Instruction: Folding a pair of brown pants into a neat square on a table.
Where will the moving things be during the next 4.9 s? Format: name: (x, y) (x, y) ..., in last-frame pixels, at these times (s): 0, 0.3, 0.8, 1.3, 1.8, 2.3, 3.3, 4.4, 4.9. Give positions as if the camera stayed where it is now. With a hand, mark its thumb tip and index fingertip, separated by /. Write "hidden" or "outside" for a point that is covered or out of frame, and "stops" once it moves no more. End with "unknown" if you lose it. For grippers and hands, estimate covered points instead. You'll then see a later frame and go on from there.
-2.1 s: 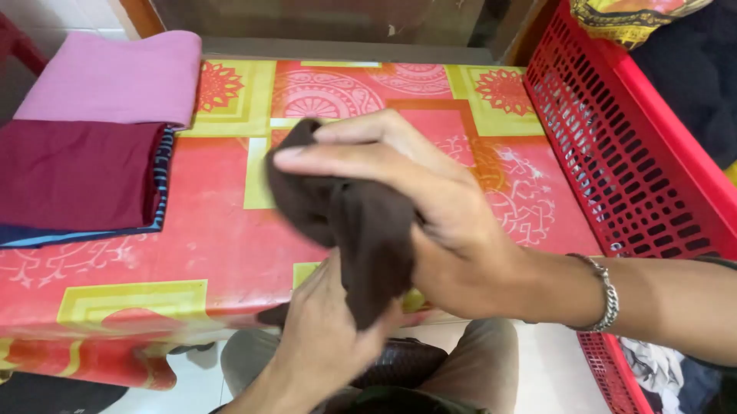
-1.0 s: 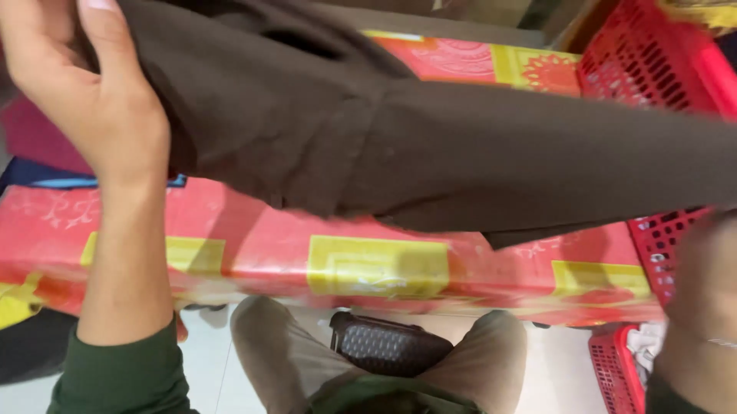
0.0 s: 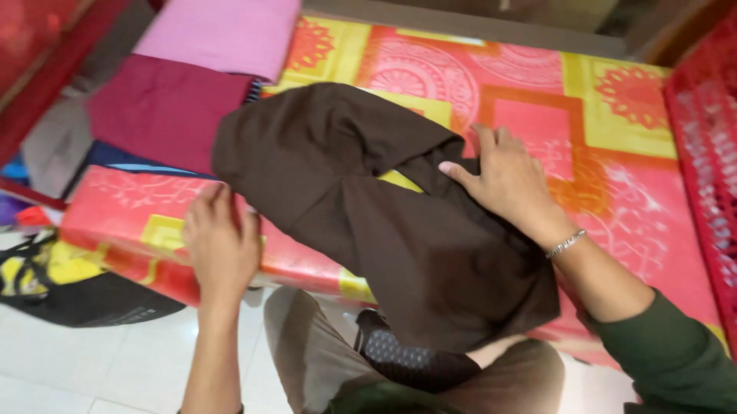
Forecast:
brown pants: (380, 219) (375, 212) (427, 166) (426, 158) (420, 165) (441, 166) (454, 161) (452, 162) (457, 154)
left hand: (248, 211)/(229, 188) (269, 208)/(274, 194) (358, 68)/(349, 18) (367, 69)/(362, 55) (350, 83)/(349, 86) (366, 113)/(379, 86) (356, 87)/(356, 78) (361, 89)/(336, 65) (388, 91)/(397, 64)
right hand: (445, 168)/(475, 130) (443, 158)/(455, 155) (674, 103)/(675, 80) (628, 85)/(619, 69) (465, 177)/(472, 177) (483, 166)/(479, 167) (514, 151)/(490, 136) (462, 156)/(454, 144) (461, 152)/(457, 135)

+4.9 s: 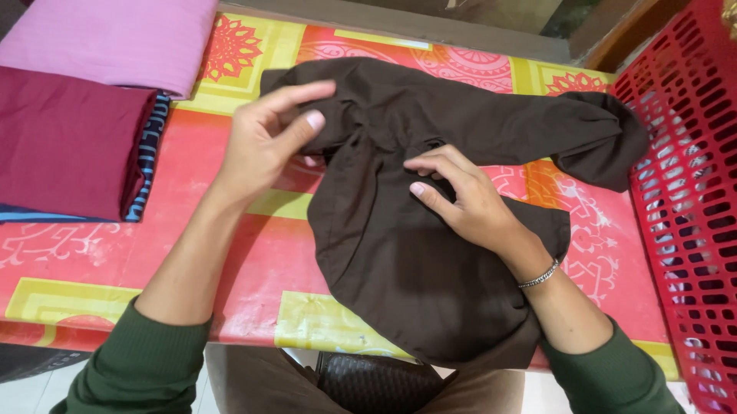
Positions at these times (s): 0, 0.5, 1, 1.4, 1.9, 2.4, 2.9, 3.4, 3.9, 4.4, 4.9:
brown pants: (409, 190) (415, 196) (430, 220) (426, 233) (427, 239) (424, 239) (424, 239) (431, 212) (422, 237) stops
left hand: (323, 120)/(331, 88) (328, 147)/(322, 60) (377, 179)/(379, 108) (371, 184)/(389, 112) (387, 182)/(403, 132) (392, 189)/(407, 139) (373, 206)/(408, 136) (373, 183)/(395, 119) (387, 200)/(399, 128) (401, 195)/(403, 134) (410, 201)/(410, 135)
right hand: (413, 186)/(408, 165) (422, 186)/(421, 140) (403, 207)/(396, 161) (393, 205)/(400, 149) (395, 207)/(394, 175) (396, 207)/(394, 181) (384, 213)/(396, 190) (462, 142)/(465, 139) (393, 207)/(390, 174) (392, 201)/(391, 189) (393, 206)/(397, 199)

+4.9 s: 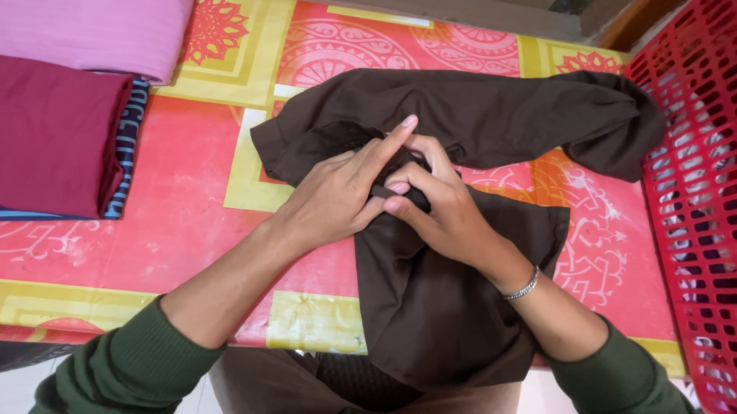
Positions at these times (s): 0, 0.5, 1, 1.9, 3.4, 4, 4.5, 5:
brown pants: (420, 239) (420, 240) (418, 236) (418, 231) (454, 184) (449, 192) (450, 198) (454, 218)
left hand: (407, 196)/(406, 124) (387, 195)/(411, 122) (386, 194)/(410, 127) (399, 189)/(410, 127) (322, 94)/(324, 81) (294, 83)/(295, 70) (292, 84)/(294, 75) (372, 174)/(359, 137)
right hand: (388, 202)/(393, 193) (397, 185)/(396, 201) (399, 189)/(382, 187) (399, 173)/(403, 194) (481, 120)/(509, 80) (453, 137)/(469, 125) (515, 156)/(444, 174) (443, 152)/(450, 105)

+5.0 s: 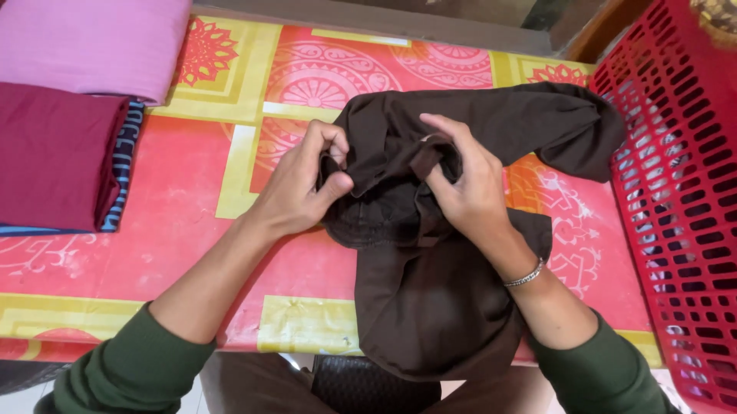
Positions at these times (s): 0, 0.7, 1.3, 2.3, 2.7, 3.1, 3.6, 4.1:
brown pants: (432, 219) (432, 232) (424, 231) (423, 232) (421, 235) (422, 233) (425, 216) (426, 227)
left hand: (353, 179)/(341, 147) (375, 183)/(382, 166) (373, 184)/(379, 182) (374, 182)/(380, 185) (376, 187)/(380, 188) (374, 180)/(377, 184) (382, 199)/(379, 180) (355, 158)/(358, 157)
right hand: (420, 158)/(423, 115) (392, 191)/(406, 157) (400, 176)/(396, 186) (398, 173)/(398, 187) (393, 182)/(390, 199) (401, 179)/(399, 195) (412, 167)/(433, 161) (400, 184)/(391, 186)

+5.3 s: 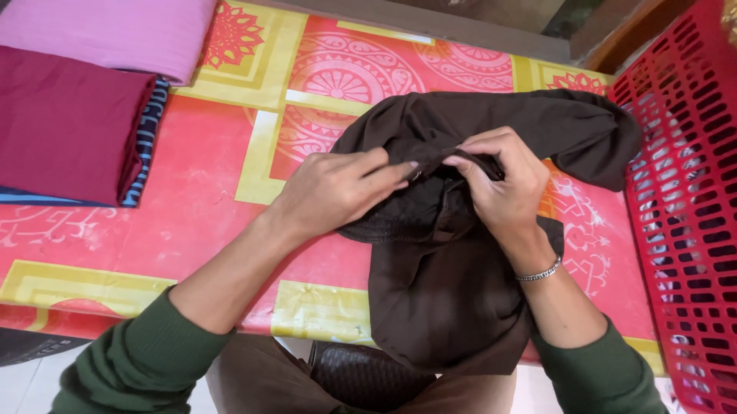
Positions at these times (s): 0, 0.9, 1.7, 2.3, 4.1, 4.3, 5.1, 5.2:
brown pants: (443, 213) (465, 196) (453, 222) (448, 230) (461, 206) (457, 210) (536, 150) (549, 159)
left hand: (401, 182)/(406, 169) (346, 141)/(351, 123) (357, 143)/(362, 129) (399, 183)/(399, 182) outside (388, 243)/(401, 191) (393, 50)/outside unknown
right hand: (451, 150)/(466, 151) (514, 153)/(509, 130) (426, 183)/(422, 166) (415, 183)/(408, 193) (442, 167)/(461, 114) (470, 178)/(491, 111) (676, 29)/outside outside

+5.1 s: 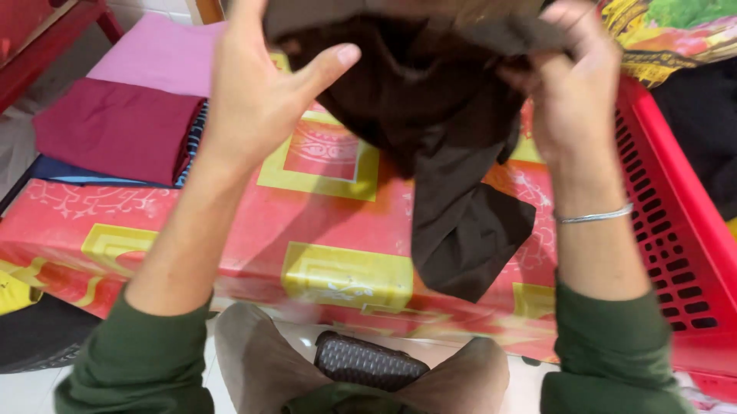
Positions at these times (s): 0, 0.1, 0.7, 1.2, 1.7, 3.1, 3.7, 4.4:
brown pants: (443, 103) (438, 97) (395, 153) (395, 174) (396, 205) (396, 203) (398, 208) (396, 214)
left hand: (355, 44)/outside (342, 4)/outside outside/(250, 18) (317, 59)/(308, 61) (358, 125)/(353, 127) (350, 123)/(348, 117) (350, 128)/(361, 95) (356, 146)/(369, 128)
right hand: (519, 41)/(540, 25) outside outside/(556, 7) (499, 100)/(499, 97) (460, 128)/(465, 114) (452, 151)/(465, 151) (470, 142)/(487, 124) (461, 176)/(464, 159)

